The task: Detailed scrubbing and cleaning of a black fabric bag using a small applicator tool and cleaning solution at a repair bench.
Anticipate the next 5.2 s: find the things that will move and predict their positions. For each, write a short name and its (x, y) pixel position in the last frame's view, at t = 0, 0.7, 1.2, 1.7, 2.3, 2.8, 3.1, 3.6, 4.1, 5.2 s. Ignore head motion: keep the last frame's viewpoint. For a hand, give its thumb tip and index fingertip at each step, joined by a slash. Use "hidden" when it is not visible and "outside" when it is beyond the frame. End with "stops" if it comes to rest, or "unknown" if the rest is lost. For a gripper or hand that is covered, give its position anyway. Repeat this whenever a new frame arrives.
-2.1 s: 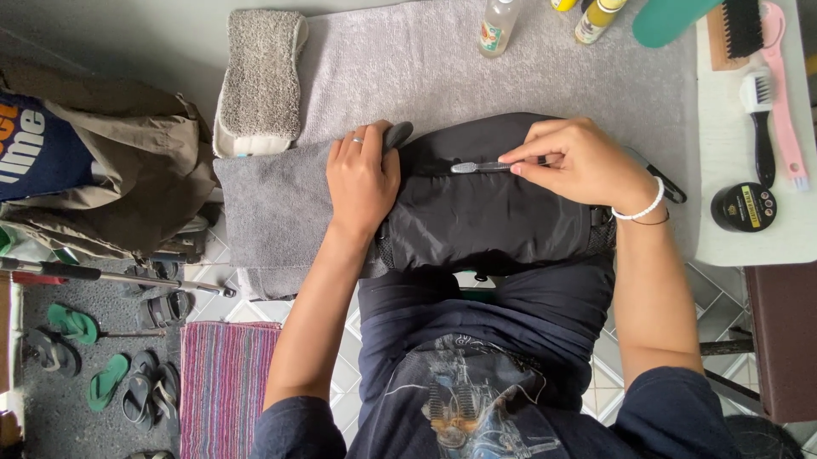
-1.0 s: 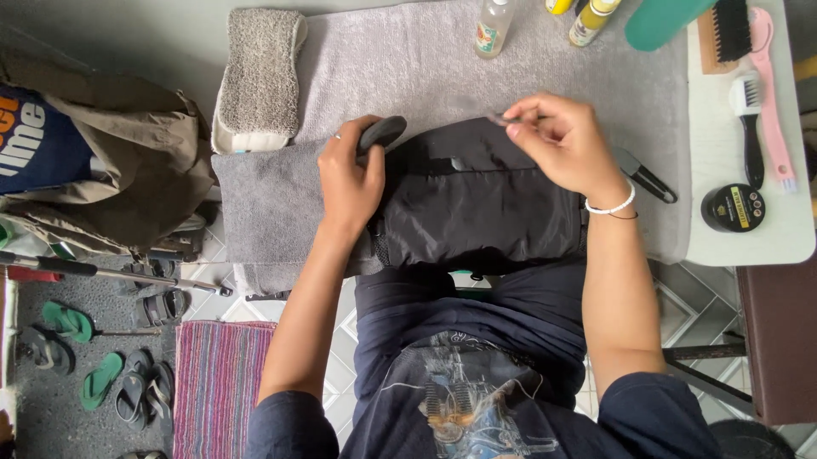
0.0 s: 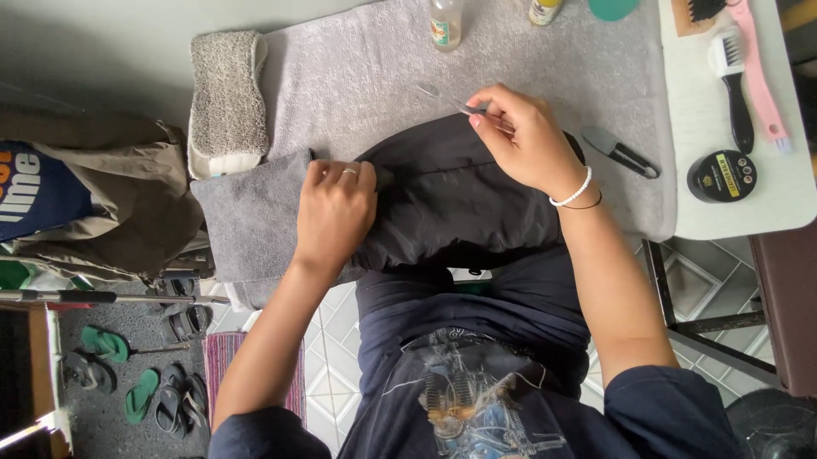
small toothbrush: (465, 108) (465, 107) (445, 143) (441, 158) (444, 146) (448, 149) (449, 150) (453, 151) (454, 155) (462, 110)
round black sponge pad: (374, 181) (368, 150) (340, 176) (338, 180) (340, 179) (339, 179) (339, 179) (340, 178) (339, 179) (407, 150)
left hand: (364, 182)/(365, 178) (352, 154)/(364, 132) (321, 205)/(330, 168) (323, 204)/(330, 166) (328, 201)/(333, 166) (328, 201)/(332, 167) (328, 200)/(332, 167) (329, 198)/(333, 167) (330, 197)/(333, 165) (385, 165)/(405, 131)
right hand: (477, 119)/(469, 110) (477, 120)/(469, 110) (460, 151)/(446, 146) (456, 153)/(439, 148) (456, 154)/(439, 147) (464, 151)/(446, 143) (465, 152)/(448, 145) (469, 153)/(453, 146) (466, 155)/(452, 149) (474, 121)/(463, 109)

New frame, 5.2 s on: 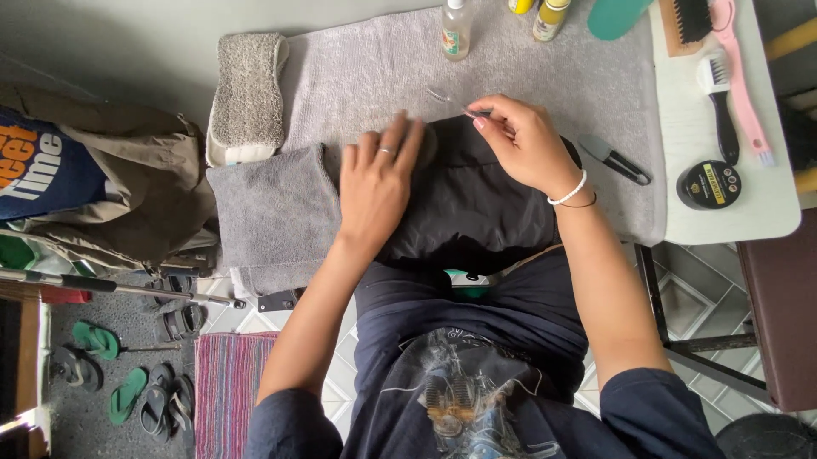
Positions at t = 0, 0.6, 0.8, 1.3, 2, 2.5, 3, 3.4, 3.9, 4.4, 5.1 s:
small toothbrush: (468, 111) (465, 113) (463, 121) (401, 169) (391, 176) (407, 169) (417, 159) (446, 139) (448, 135) (447, 136) (388, 163)
round black sponge pad: (416, 144) (402, 164) (335, 157) (296, 159) (305, 158) (306, 156) (305, 156) (374, 154) (390, 149) (340, 150) (331, 210)
black fabric bag: (468, 194) (466, 192) (465, 192) (465, 192) (459, 192) (457, 189) (450, 190) (447, 189) (460, 184) (457, 185) (451, 186)
left hand: (394, 158)/(415, 126) (382, 180)/(404, 153) (330, 173)/(335, 159) (298, 176)/(308, 152) (354, 186)/(309, 143) (350, 184)/(310, 144) (343, 180)/(313, 141) (361, 167)/(377, 137) (371, 158)/(390, 151) (320, 155)/(328, 145) (303, 198)/(319, 177)
right hand: (480, 121)/(470, 110) (475, 123)/(464, 114) (471, 126)/(460, 117) (419, 171)/(402, 162) (409, 174)/(392, 168) (425, 168)/(405, 160) (432, 167)/(413, 159) (457, 148)/(447, 132) (458, 147)/(449, 134) (458, 147)/(448, 134) (401, 167)/(388, 162)

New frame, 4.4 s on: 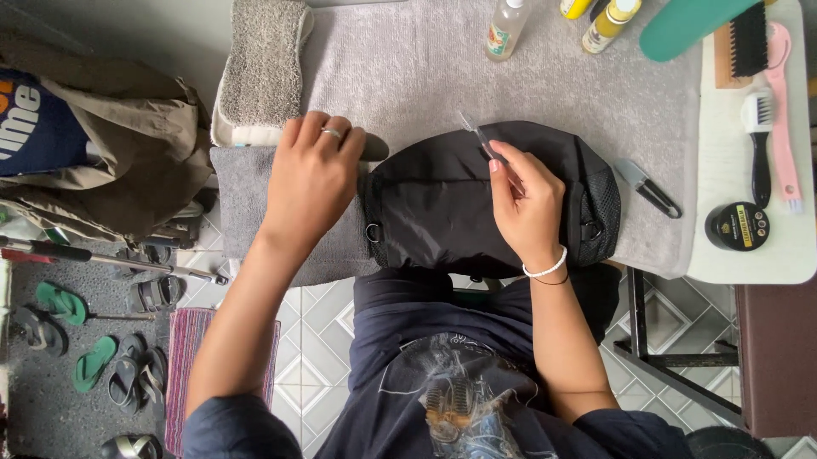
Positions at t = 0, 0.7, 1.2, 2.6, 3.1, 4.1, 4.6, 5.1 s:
small toothbrush: (486, 145) (417, 167) (454, 167) (480, 157) (473, 168) (472, 166) (469, 169) (487, 155)
round black sponge pad: (366, 147) (350, 212) (346, 207) (394, 147) (387, 130) (385, 128) (385, 127) (392, 124)
left hand: (345, 150)/(355, 140) (321, 196)/(340, 174) (319, 201)/(328, 169) (382, 168)/(393, 145) (367, 141)/(369, 106) (370, 138)/(368, 107) (372, 137)/(370, 107) (377, 138)/(376, 108)
right hand: (496, 159)/(488, 143) (432, 173)/(417, 166) (466, 172)/(449, 161) (488, 169)/(482, 158) (485, 176)/(476, 163) (488, 174)/(473, 159) stops

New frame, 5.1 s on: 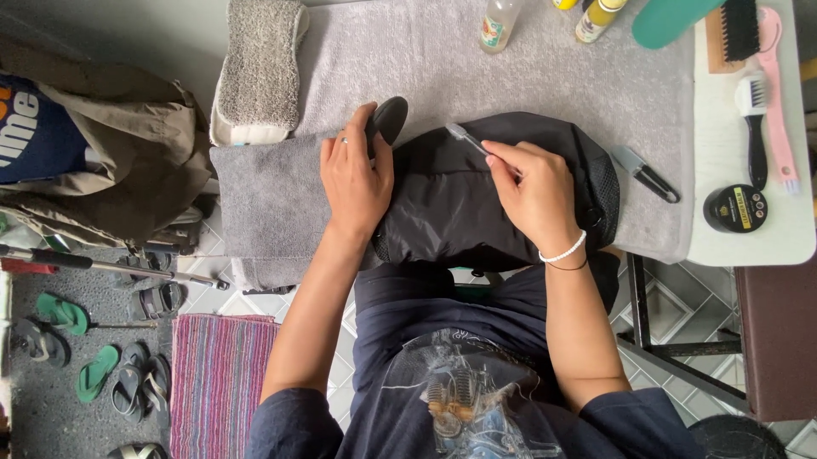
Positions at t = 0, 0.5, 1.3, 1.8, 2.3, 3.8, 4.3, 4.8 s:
small toothbrush: (483, 149) (520, 126) (517, 129) hidden hidden (497, 161) (484, 175) (478, 177)
round black sponge pad: (388, 121) (453, 154) (399, 124) (420, 115) (414, 110) (404, 97) stops
black fabric bag: (494, 191) (490, 193) (495, 195) (507, 205) (507, 205) (495, 199) stops
left hand: (374, 135)/(371, 105) (450, 172)/(477, 156) (412, 140)/(423, 124) (404, 129)/(423, 106) (394, 129)/(414, 103) (384, 122)/(393, 94) stops
right hand: (489, 167)/(474, 154) (527, 139)/(525, 128) (522, 143)/(521, 129) unknown

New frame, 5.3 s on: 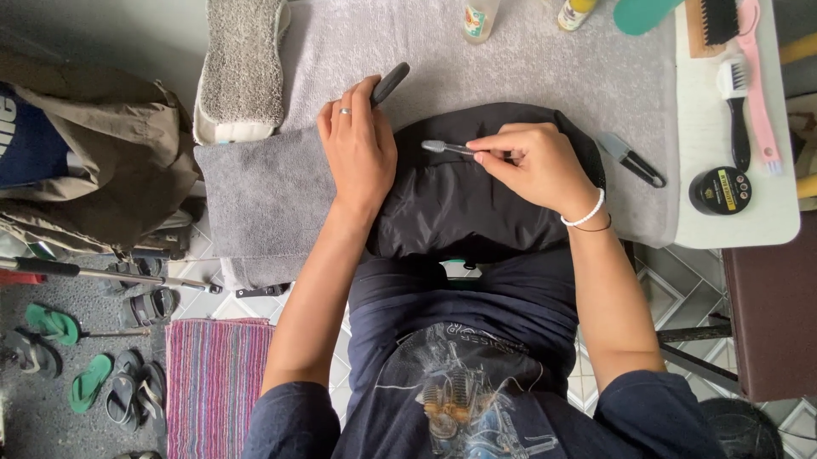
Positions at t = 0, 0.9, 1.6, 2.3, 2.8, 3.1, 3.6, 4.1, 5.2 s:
small toothbrush: (470, 150) (478, 157) (487, 154) (496, 157) (507, 152) (508, 154) (509, 159) (498, 145) (530, 98)
round black sponge pad: (389, 84) (390, 84) (391, 85) (393, 86) (394, 85) (392, 86) (392, 85) (393, 84) (417, 158)
left hand: (371, 111)/(377, 81) (372, 110)/(378, 81) (372, 109)/(378, 81) (376, 108)/(381, 81) (377, 109)/(382, 81) (378, 109)/(383, 83) (376, 107)/(380, 80) (377, 107)/(381, 80) (412, 168)/(407, 177)
right hand: (477, 155)/(468, 151) (489, 161)/(476, 154) (499, 159)/(484, 151) (509, 158)/(494, 156) (518, 155)/(502, 150) (520, 157)/(503, 151) (524, 162)/(507, 158) (511, 150)/(498, 144) (535, 116)/(531, 109)

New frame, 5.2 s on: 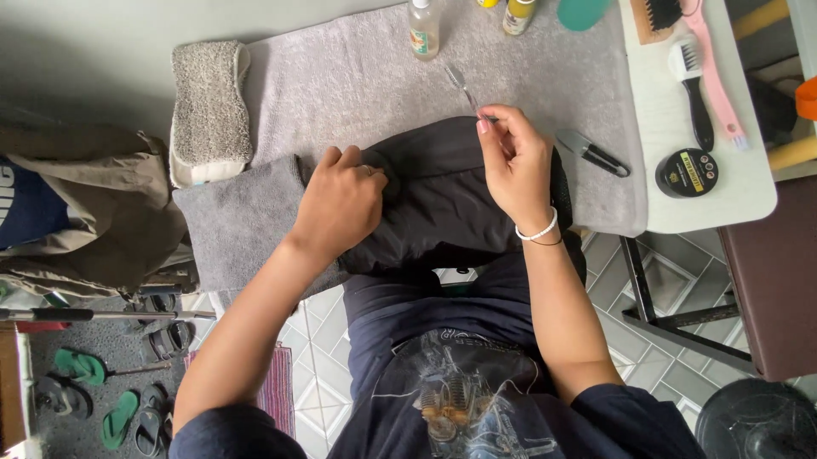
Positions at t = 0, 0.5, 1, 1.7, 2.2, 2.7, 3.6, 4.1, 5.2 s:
small toothbrush: (475, 107) (478, 110) (477, 109) hidden hidden (420, 170) (397, 165) (415, 163) (418, 172)
round black sponge pad: (379, 176) (420, 179) (359, 158) (319, 104) (314, 101) stops
left hand: (374, 186)/(373, 195) (419, 196)/(432, 178) (348, 160)/(353, 152) (298, 113)/(297, 77) (295, 111)/(291, 78) (294, 114)/(294, 84) (294, 112)/(292, 84) (298, 111)/(295, 81) (314, 133)/(297, 145)

